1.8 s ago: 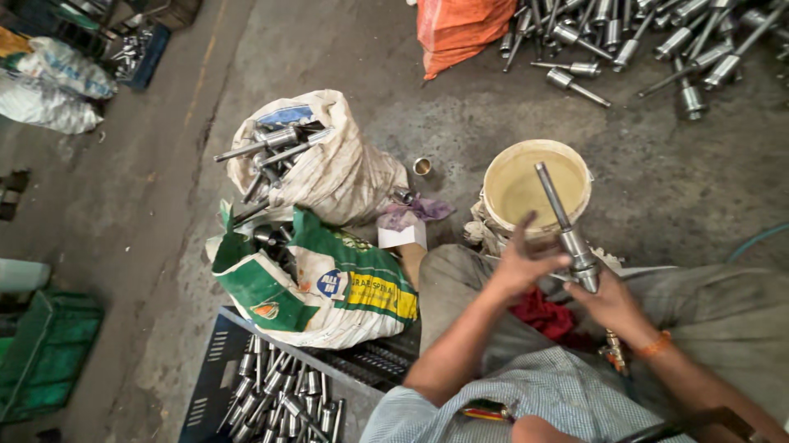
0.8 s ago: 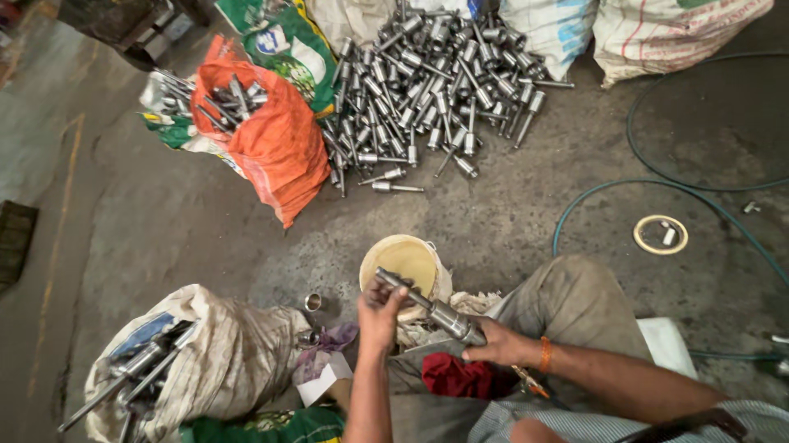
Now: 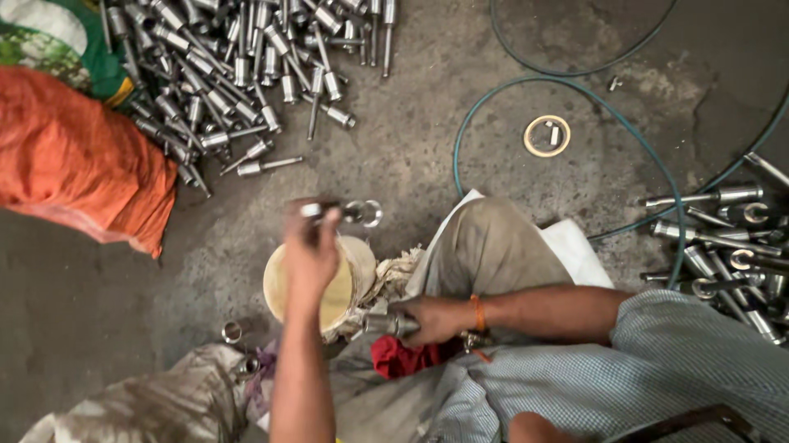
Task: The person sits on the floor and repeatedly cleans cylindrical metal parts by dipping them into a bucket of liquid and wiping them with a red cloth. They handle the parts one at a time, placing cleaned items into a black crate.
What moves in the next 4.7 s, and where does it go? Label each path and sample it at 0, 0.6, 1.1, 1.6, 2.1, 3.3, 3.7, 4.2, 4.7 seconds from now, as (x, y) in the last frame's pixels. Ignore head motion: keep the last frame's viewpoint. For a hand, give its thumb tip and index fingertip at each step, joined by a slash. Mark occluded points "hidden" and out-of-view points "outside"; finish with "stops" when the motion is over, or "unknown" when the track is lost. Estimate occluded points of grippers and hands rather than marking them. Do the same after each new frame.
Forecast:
steel cylindrical part with long stem: (340, 213) (290, 18) hidden hidden hidden hidden hidden hidden hidden
steel air fitting with brass valve and hose: (397, 325) (387, 305) (400, 320) (397, 293) (385, 308) (417, 435) (433, 415) (430, 419) (427, 414)
left hand: (331, 215)/(328, 207) (317, 43)/(291, 16) (332, 374)/(318, 345) outside outside outside outside outside outside
right hand: (409, 346)/(392, 313) (406, 320)/(393, 302) (412, 343)/(405, 313) (408, 317)/(419, 312) (387, 320)/(400, 320) outside/(411, 418) (448, 438)/(433, 411) (444, 442)/(427, 417) (439, 427)/(421, 404)

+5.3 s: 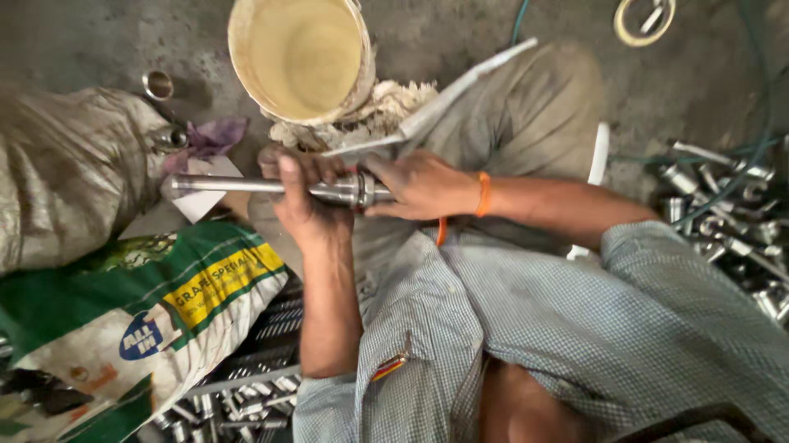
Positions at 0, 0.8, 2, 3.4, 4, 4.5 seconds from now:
steel cylindrical part with long stem: (274, 186) (287, 167) (349, 73) (404, 87) (306, 64) (276, 48)
steel air fitting with brass valve and hose: (375, 191) (378, 190) (420, 151) (456, 164) (364, 124) (332, 89)
left hand: (287, 171)/(289, 163) (250, 172)/(316, 151) (333, 150)/(304, 121) (441, 144)/(465, 143) (329, 105)/(375, 81) (286, 68)/(344, 49)
right hand: (376, 214)/(362, 169) (375, 217)/(359, 185) (406, 180)/(398, 158) (472, 153)/(461, 145) (402, 174)/(379, 120) (375, 146)/(346, 89)

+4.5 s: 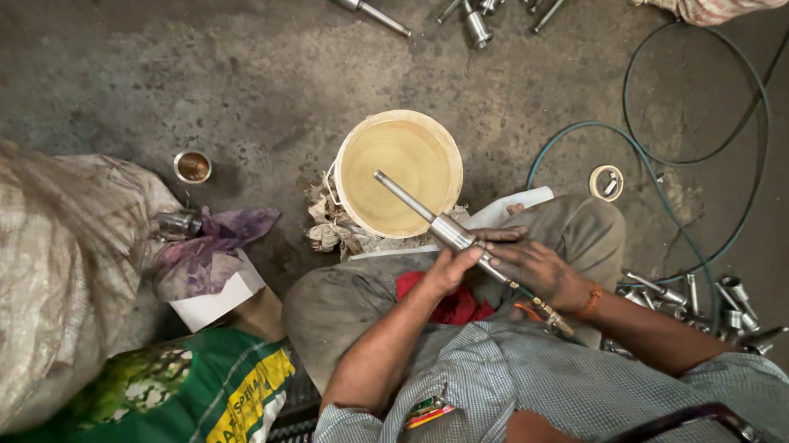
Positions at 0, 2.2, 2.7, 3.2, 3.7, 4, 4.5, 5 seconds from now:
steel cylindrical part with long stem: (427, 214) (440, 219) (440, 213) (410, 234) (438, 192) (430, 192) (429, 195) (429, 213)
steel air fitting with brass valve and hose: (488, 263) (494, 274) (498, 268) (472, 289) (502, 244) (490, 246) (489, 249) (479, 264)
small white chalk piece: (611, 175) hidden hidden hidden (631, 153) (601, 157) (584, 156) (406, 182)
left hand: (478, 252)/(512, 237) (479, 260)/(484, 265) (485, 253)/(485, 256) (467, 267)/(468, 270) (483, 223)/(494, 228) (471, 222)/(486, 229) (469, 227)/(484, 230) (473, 249)/(473, 233)

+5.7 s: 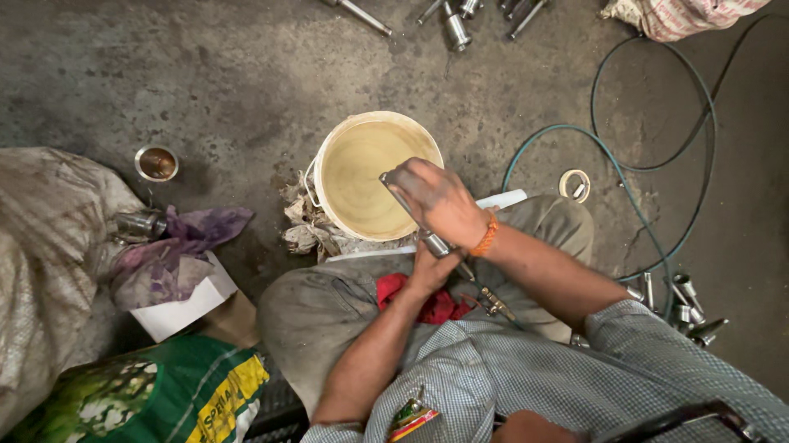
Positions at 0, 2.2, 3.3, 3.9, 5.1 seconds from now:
steel cylindrical part with long stem: (413, 215) (484, 246) (528, 340) (461, 256) (545, 236)
steel air fitting with brass valve and hose: (460, 266) (524, 302) (531, 346) (479, 269) (527, 300)
left hand: (464, 249)/(463, 227) (508, 283)/(504, 268) (608, 417)/(597, 361) (504, 300)/(479, 275) (560, 294)/(541, 236)
right hand: (391, 191)/(391, 181) (598, 262)/(613, 249) (550, 353)/(514, 359) (472, 288)/(469, 256) (517, 308)/(526, 268)

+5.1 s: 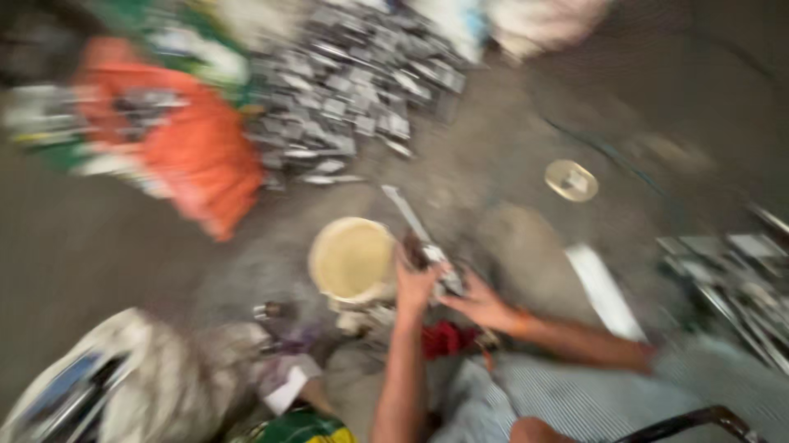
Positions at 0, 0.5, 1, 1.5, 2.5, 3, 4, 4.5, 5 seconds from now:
steel cylindrical part with long stem: (417, 230) (749, 246) (740, 241) hidden hidden hidden hidden hidden hidden
steel cylindrical part with long stem: hidden hidden hidden hidden hidden hidden (340, 441) (367, 369) (363, 370)
steel air fitting with brass valve and hose: (454, 285) (688, 268) (685, 267) (469, 224) hidden hidden (417, 361) (430, 340) (423, 336)
left hand: (447, 264)/(415, 232) (442, 262)/(429, 247) (395, 290)/(391, 277) (320, 369)/(310, 369) outside outside outside (328, 389)/(323, 381) (310, 372)/(306, 392)
right hand: (439, 294)/(442, 260) (708, 237)/(704, 250) (710, 240)/(686, 253) (451, 234)/(458, 242) (455, 231)/(463, 241) (426, 237)/(441, 249) (436, 372)/(413, 347) (443, 354)/(421, 335) (437, 348)/(420, 335)

